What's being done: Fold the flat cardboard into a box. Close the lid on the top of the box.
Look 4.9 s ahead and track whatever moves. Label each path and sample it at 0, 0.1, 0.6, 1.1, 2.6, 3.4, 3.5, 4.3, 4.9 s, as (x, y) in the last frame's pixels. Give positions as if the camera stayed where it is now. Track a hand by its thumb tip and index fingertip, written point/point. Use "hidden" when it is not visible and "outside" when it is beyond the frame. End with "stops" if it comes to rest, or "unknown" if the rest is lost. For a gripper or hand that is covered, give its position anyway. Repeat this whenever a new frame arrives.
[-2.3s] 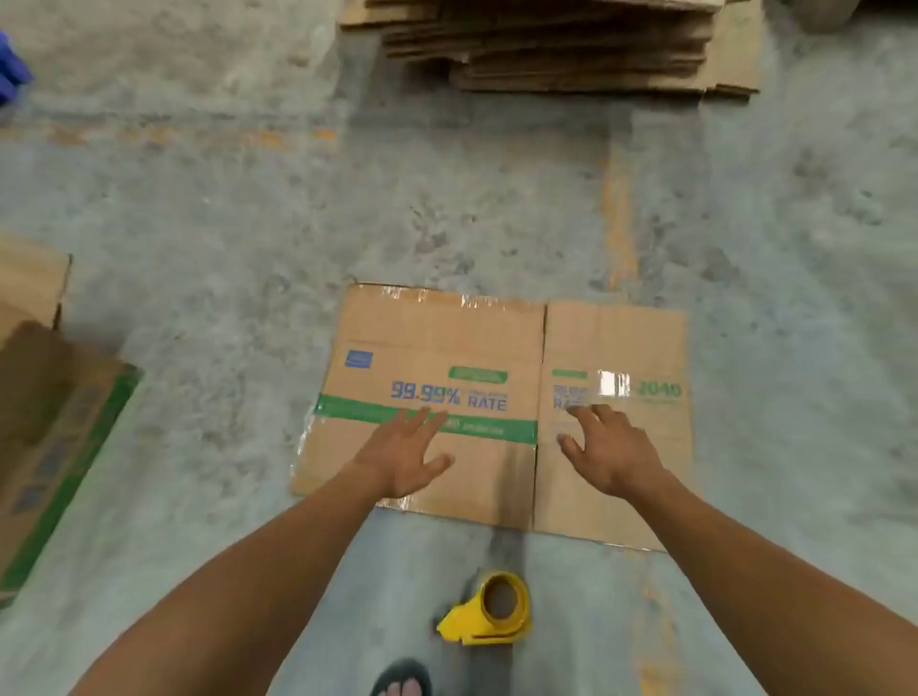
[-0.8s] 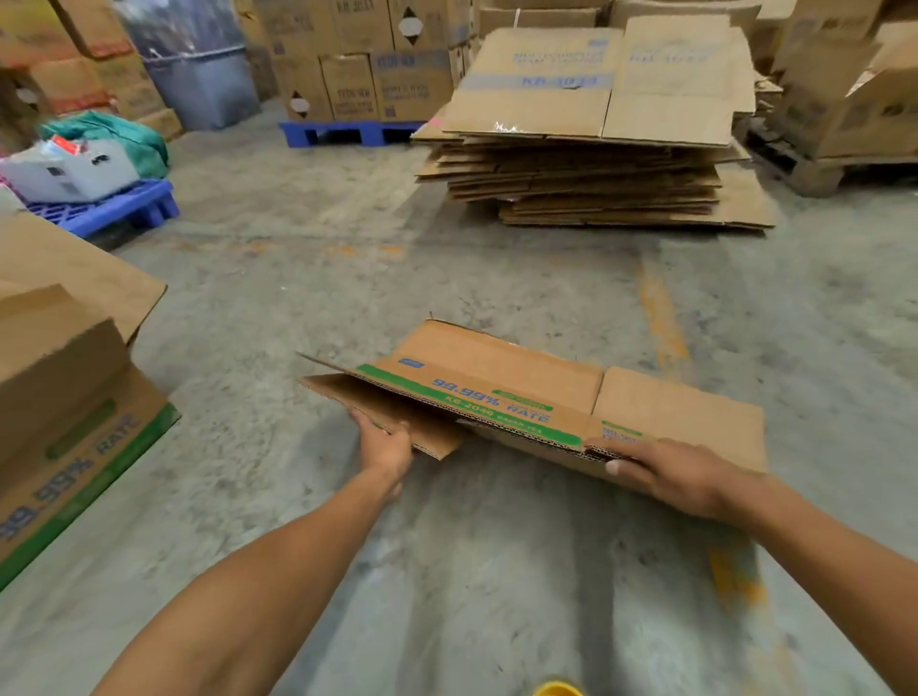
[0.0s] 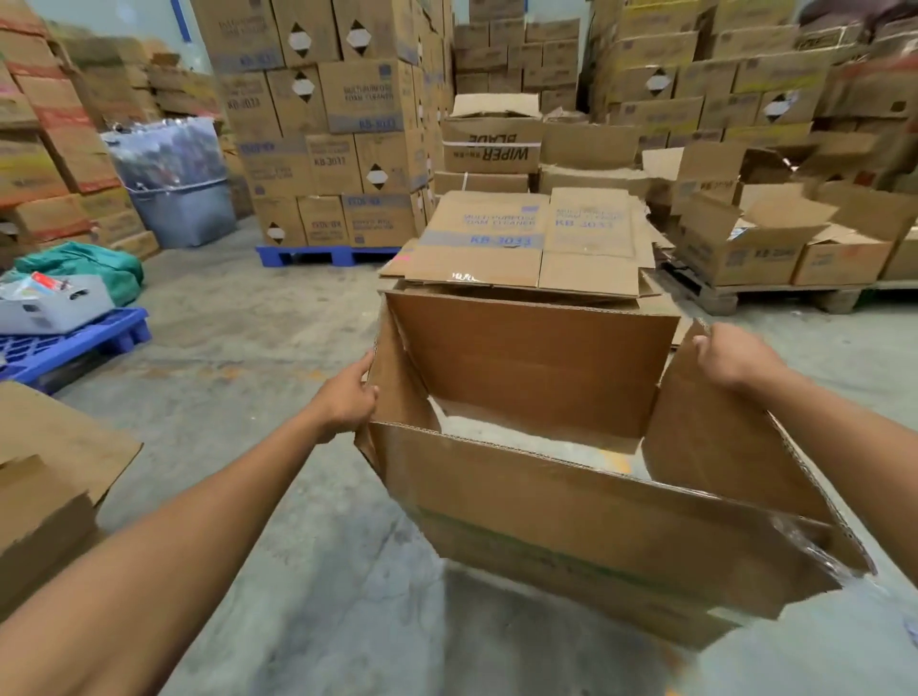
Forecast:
cardboard box with green stripe: (588, 466) (589, 494) (588, 554) (589, 554) (544, 587) (536, 590) (538, 590) (518, 572) (519, 577)
scrap of old clear tape: hidden hidden outside outside outside outside outside (738, 503) (821, 615)
left hand: (374, 387)/(381, 348) (370, 388)/(394, 356) (398, 435)/(404, 409) (389, 482)/(392, 403) (498, 595)/(485, 596) (469, 514)/(468, 429) (474, 511)/(475, 449) (591, 528)/(578, 483) (608, 535)/(574, 483)
right hand: (696, 337)/(705, 354) (708, 349)/(715, 367) (732, 428)/(741, 408) (699, 428)/(704, 380) (584, 493)/(592, 486) (594, 455)/(612, 500) (599, 463)/(615, 507) (630, 504)/(626, 492) (800, 555)/(785, 517)

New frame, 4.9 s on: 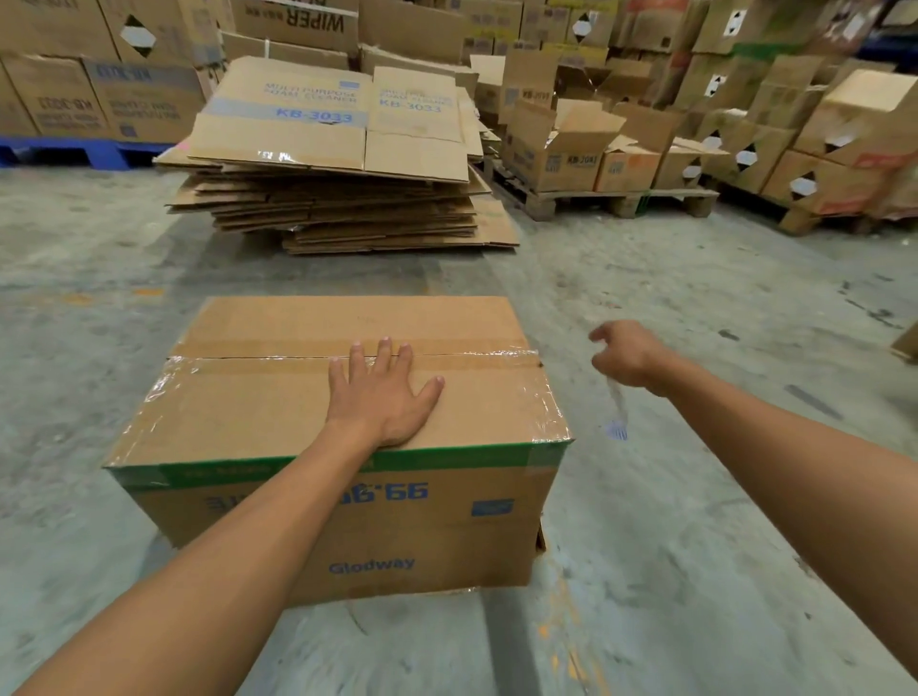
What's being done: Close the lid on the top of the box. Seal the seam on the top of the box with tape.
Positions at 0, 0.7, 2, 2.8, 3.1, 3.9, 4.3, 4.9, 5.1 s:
cardboard box with green stripe: (351, 445) (348, 446) (366, 459) (385, 450) (386, 446) (380, 454) (378, 450) (375, 458) (359, 457)
yellow tape dispenser: outside outside outside outside outside outside outside (280, 562) (365, 378)
scrap of old clear tape: (617, 412) hidden (559, 501) stops
left hand: (439, 376)/(405, 340) (439, 377)/(405, 342) (196, 424)/(166, 400) (240, 414)/(213, 374) (250, 412)/(230, 374) (247, 415)/(229, 376) (250, 410)/(232, 374) (219, 351)/(223, 326) (231, 272)/(249, 320)
right hand: (602, 362)/(591, 337) (627, 403)/(617, 402) (464, 364)/(477, 354) outside outside outside outside (249, 527)/(206, 513) (360, 305)/(311, 294)

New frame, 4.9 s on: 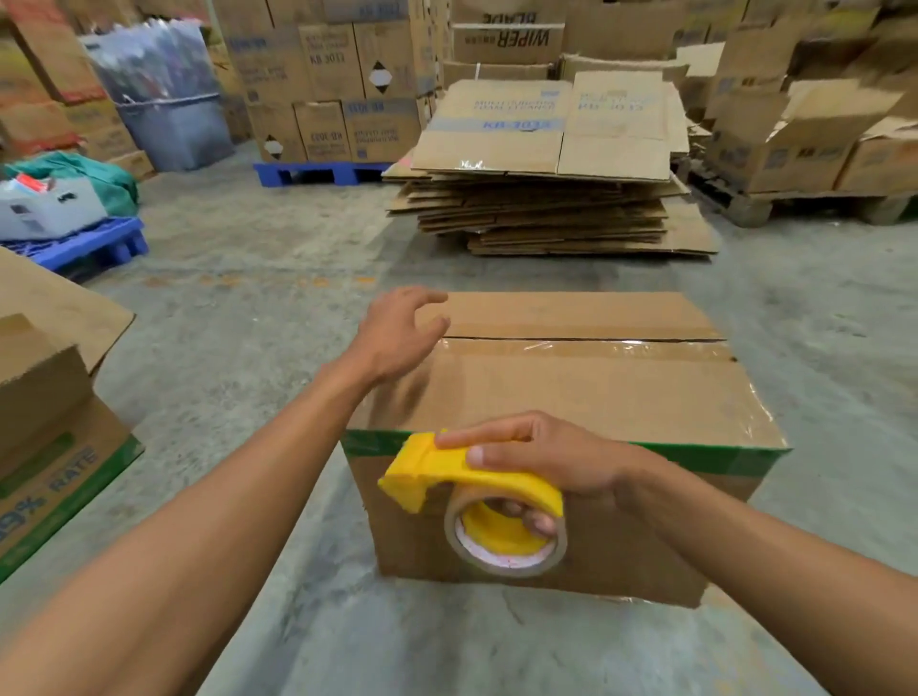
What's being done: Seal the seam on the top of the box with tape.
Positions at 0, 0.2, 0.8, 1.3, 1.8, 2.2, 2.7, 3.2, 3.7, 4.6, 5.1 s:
cardboard box with green stripe: (559, 438) (545, 433) (545, 433) (545, 433) (545, 433) (545, 433) (545, 433) (545, 433) (545, 433) (573, 415) (573, 434)
yellow tape dispenser: (480, 502) (579, 345) (712, 327) (711, 346) (675, 360) (673, 376) (529, 300) (492, 317) (491, 320) (526, 317) (629, 323)
left hand: (445, 317)/(446, 298) (476, 246)/(480, 289) (641, 237)/(637, 307) (637, 290)/(636, 311) (580, 347)/(583, 351) (458, 341)/(454, 334) (367, 305)/(362, 312) (354, 336)/(351, 337) (375, 355)/(373, 357) (438, 356)/(437, 319) (462, 356)/(458, 315)
right hand: (471, 459)/(437, 441) (603, 274)/(548, 264) (728, 259)/(676, 267) (740, 273)/(669, 268) (695, 290)/(626, 287) (669, 332)/(617, 319) (498, 280)/(481, 281) (461, 305)/(451, 308) (468, 308)/(455, 314) (491, 307)/(481, 315) (596, 315)/(574, 319)

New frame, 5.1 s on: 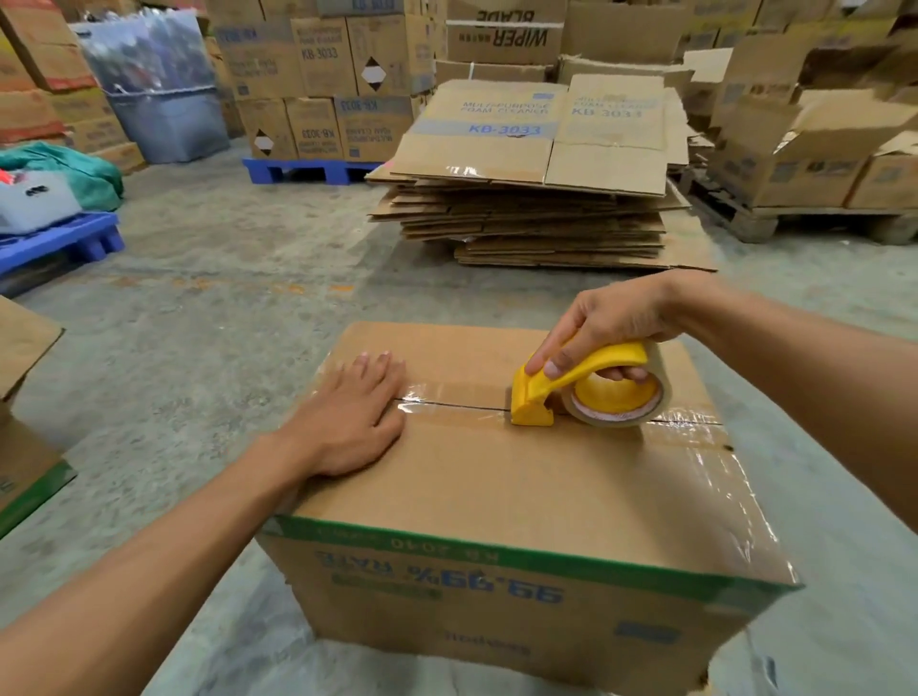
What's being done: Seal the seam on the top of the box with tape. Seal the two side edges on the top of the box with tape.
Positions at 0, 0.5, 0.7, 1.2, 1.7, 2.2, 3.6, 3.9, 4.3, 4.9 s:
cardboard box with green stripe: (524, 509) (486, 507) (473, 502) (436, 481) (434, 470) (422, 468) (497, 470) stops
yellow tape dispenser: (591, 385) (668, 401) (858, 429) (868, 428) outside outside (816, 408) (864, 433) outside (804, 445)
left hand: (402, 406)/(402, 355) (503, 422)/(514, 368) (508, 421)/(516, 368) (795, 508)/(726, 400) (769, 481)/(719, 390) (779, 489)/(752, 429) (681, 353)/(692, 381) (726, 402)/(727, 406) (532, 442)/(538, 436) (681, 315)/(680, 319)
right hand: (551, 373)/(530, 370) (628, 391)/(599, 388) (809, 413)/(757, 403) (819, 405)/(769, 397) (907, 431)/(844, 423) (874, 676)/outside (863, 304)/(760, 289) outside/(799, 306) outside/(822, 475) (787, 364)/(765, 350)

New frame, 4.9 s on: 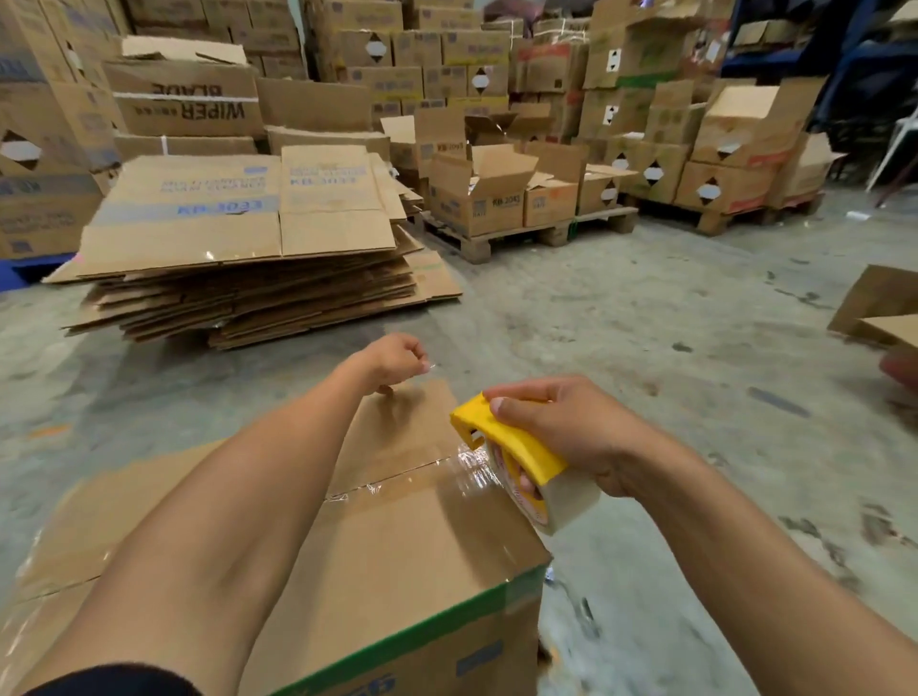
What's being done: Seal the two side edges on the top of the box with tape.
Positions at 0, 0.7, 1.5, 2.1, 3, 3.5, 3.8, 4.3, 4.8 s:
cardboard box with green stripe: (330, 560) (330, 560) (330, 560) (330, 560) (323, 563) (292, 579) (286, 583) (274, 588) (275, 598)
yellow tape dispenser: (519, 459) (467, 443) (466, 445) (470, 450) (535, 596) (571, 662) outside outside outside
left hand: (428, 364)/(428, 368) (424, 359)/(427, 367) (428, 381)/(434, 384) (419, 313)/(453, 348) (446, 412)/(465, 392) (477, 469)/(514, 457) (487, 484)/(520, 468) (536, 539)/(558, 504) (538, 581)/(557, 508)
right hand: (489, 403)/(475, 394) (442, 389)/(439, 379) (440, 395)/(435, 383) (451, 395)/(446, 386) (512, 522)/(500, 499) (537, 578)/(518, 545) (593, 674)/(561, 629) (579, 671)/(553, 621) (591, 653)/(582, 683)

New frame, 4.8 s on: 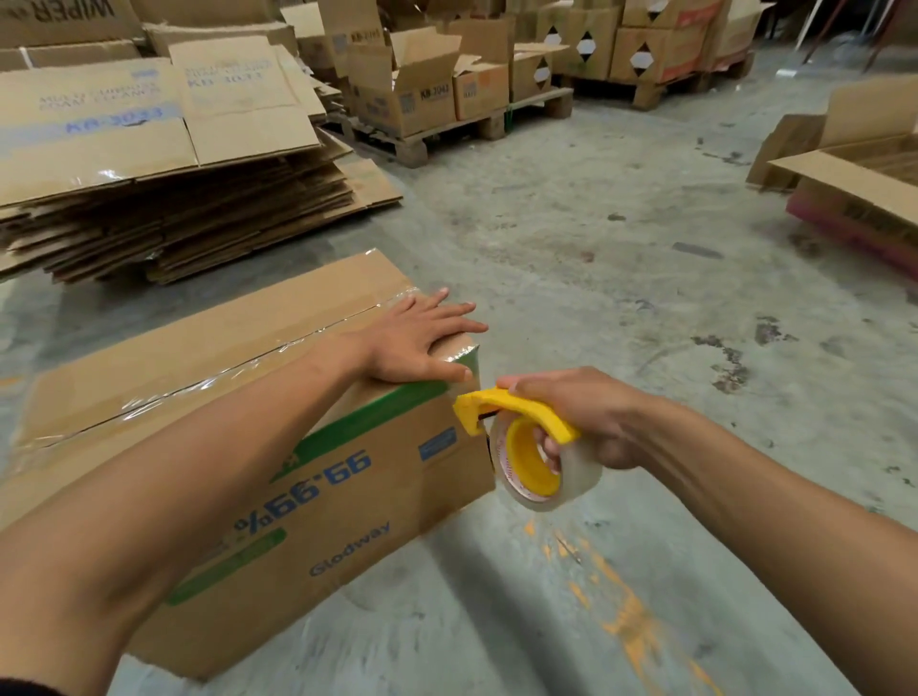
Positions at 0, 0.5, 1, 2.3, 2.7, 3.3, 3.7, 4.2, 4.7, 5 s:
cardboard box with green stripe: (265, 459) (262, 458) (307, 429) (445, 373) stops
yellow tape dispenser: (528, 445) (469, 570) (370, 598) (475, 309) (516, 307) (552, 341) (384, 354) (317, 355) (313, 353) (321, 357)
left hand: (470, 370)/(485, 322) (461, 391)/(469, 302) (128, 534)/(112, 449) (319, 251)/(376, 330) (417, 300)/(430, 310) (338, 338)/(348, 332) (264, 286)/(270, 294) (244, 297)/(249, 306) (255, 329)/(261, 328) (254, 333)/(265, 340)
right hand: (509, 399)/(504, 420) (423, 528)/(428, 540) (314, 559)/(305, 573) (464, 241)/(414, 241) (508, 239)/(456, 243) (532, 284)/(489, 283) (340, 296)/(317, 294) (263, 310)/(250, 304) (258, 309)/(246, 303) (264, 311)/(257, 309)

